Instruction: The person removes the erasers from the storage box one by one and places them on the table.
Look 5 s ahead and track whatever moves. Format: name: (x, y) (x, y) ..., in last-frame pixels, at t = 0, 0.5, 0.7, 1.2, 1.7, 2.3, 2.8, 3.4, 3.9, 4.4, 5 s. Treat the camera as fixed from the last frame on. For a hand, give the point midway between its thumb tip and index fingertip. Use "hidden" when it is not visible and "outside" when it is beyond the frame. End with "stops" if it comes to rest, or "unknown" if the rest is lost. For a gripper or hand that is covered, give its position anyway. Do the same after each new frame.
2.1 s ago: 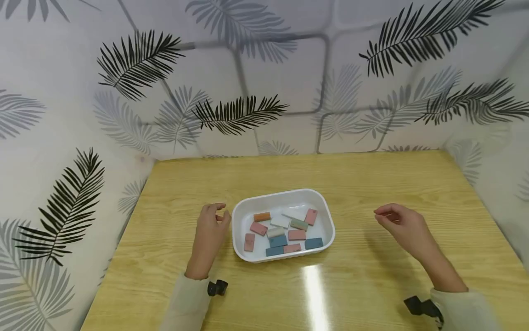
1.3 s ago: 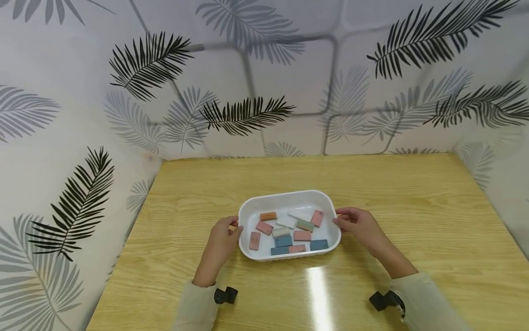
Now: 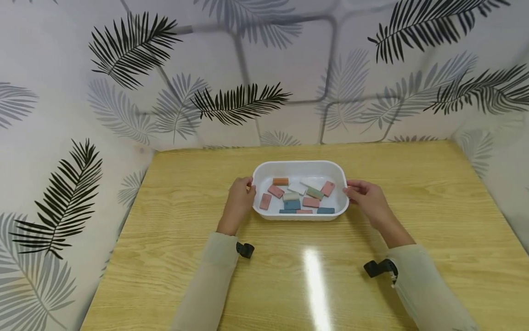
pink eraser: (311, 202) (310, 200) (310, 200) (310, 200) (310, 200) (307, 198) (319, 190) (379, 194) (421, 205) (423, 213) hidden
right hand: (340, 185) (341, 182) (340, 181) (318, 191) (307, 198) (307, 198) (319, 192) (371, 193) (408, 203) (411, 209) (399, 194)

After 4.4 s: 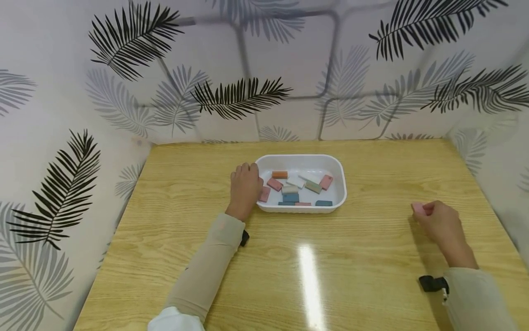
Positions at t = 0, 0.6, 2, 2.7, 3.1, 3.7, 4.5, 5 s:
gray-green eraser: (313, 187) (313, 187) (310, 186) (309, 184) (313, 180) (352, 182) (406, 202) (404, 207)
right hand: (406, 205) (395, 191) (311, 187) (309, 184) (312, 181) (348, 183) (396, 200) (394, 205)

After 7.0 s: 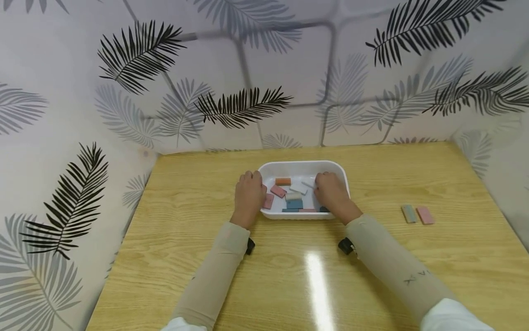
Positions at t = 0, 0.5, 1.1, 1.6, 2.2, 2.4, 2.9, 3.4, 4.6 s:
long white eraser: (310, 186) (311, 186) (311, 176) (342, 176) (400, 195) (407, 201) (401, 212) (400, 212) (399, 216)
right hand: (314, 184) (314, 184) (312, 179) (340, 179) (392, 197) (397, 204) (392, 211) (392, 214) (329, 195)

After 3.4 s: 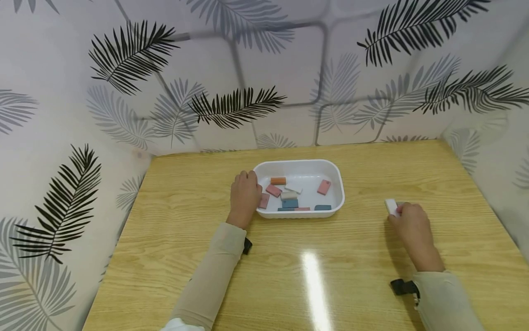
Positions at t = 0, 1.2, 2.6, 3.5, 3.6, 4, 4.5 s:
blue eraser: (322, 208) (322, 208) (314, 202) (339, 186) (346, 186) (383, 194) (431, 208)
right hand: (385, 211) (323, 193) (313, 201) (334, 186) (342, 185) (375, 191) (418, 205)

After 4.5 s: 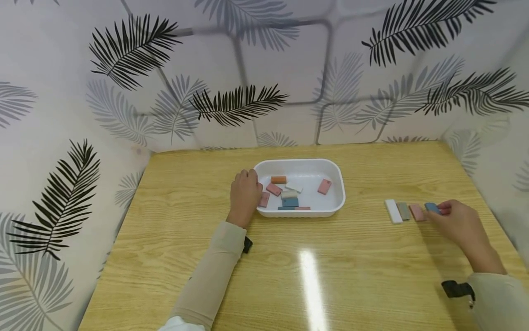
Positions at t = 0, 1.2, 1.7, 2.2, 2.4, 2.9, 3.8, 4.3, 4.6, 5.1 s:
pink eraser: (324, 186) (324, 186) (324, 186) hidden hidden hidden (307, 177) (312, 175) (318, 182) (348, 190)
right hand: (418, 206) (386, 192) (327, 189) (318, 193) (316, 193) (315, 187) (308, 178) (314, 178) (320, 184) (349, 192)

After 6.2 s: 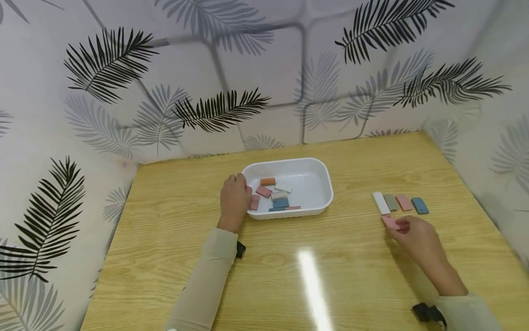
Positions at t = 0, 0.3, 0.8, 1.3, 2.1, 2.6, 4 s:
blue eraser: (280, 203) (280, 203) (280, 203) (280, 203) (280, 203) (280, 203) (295, 194)
right hand: (381, 222) (383, 224) (349, 203) (298, 196) (282, 199) (281, 199) (299, 195)

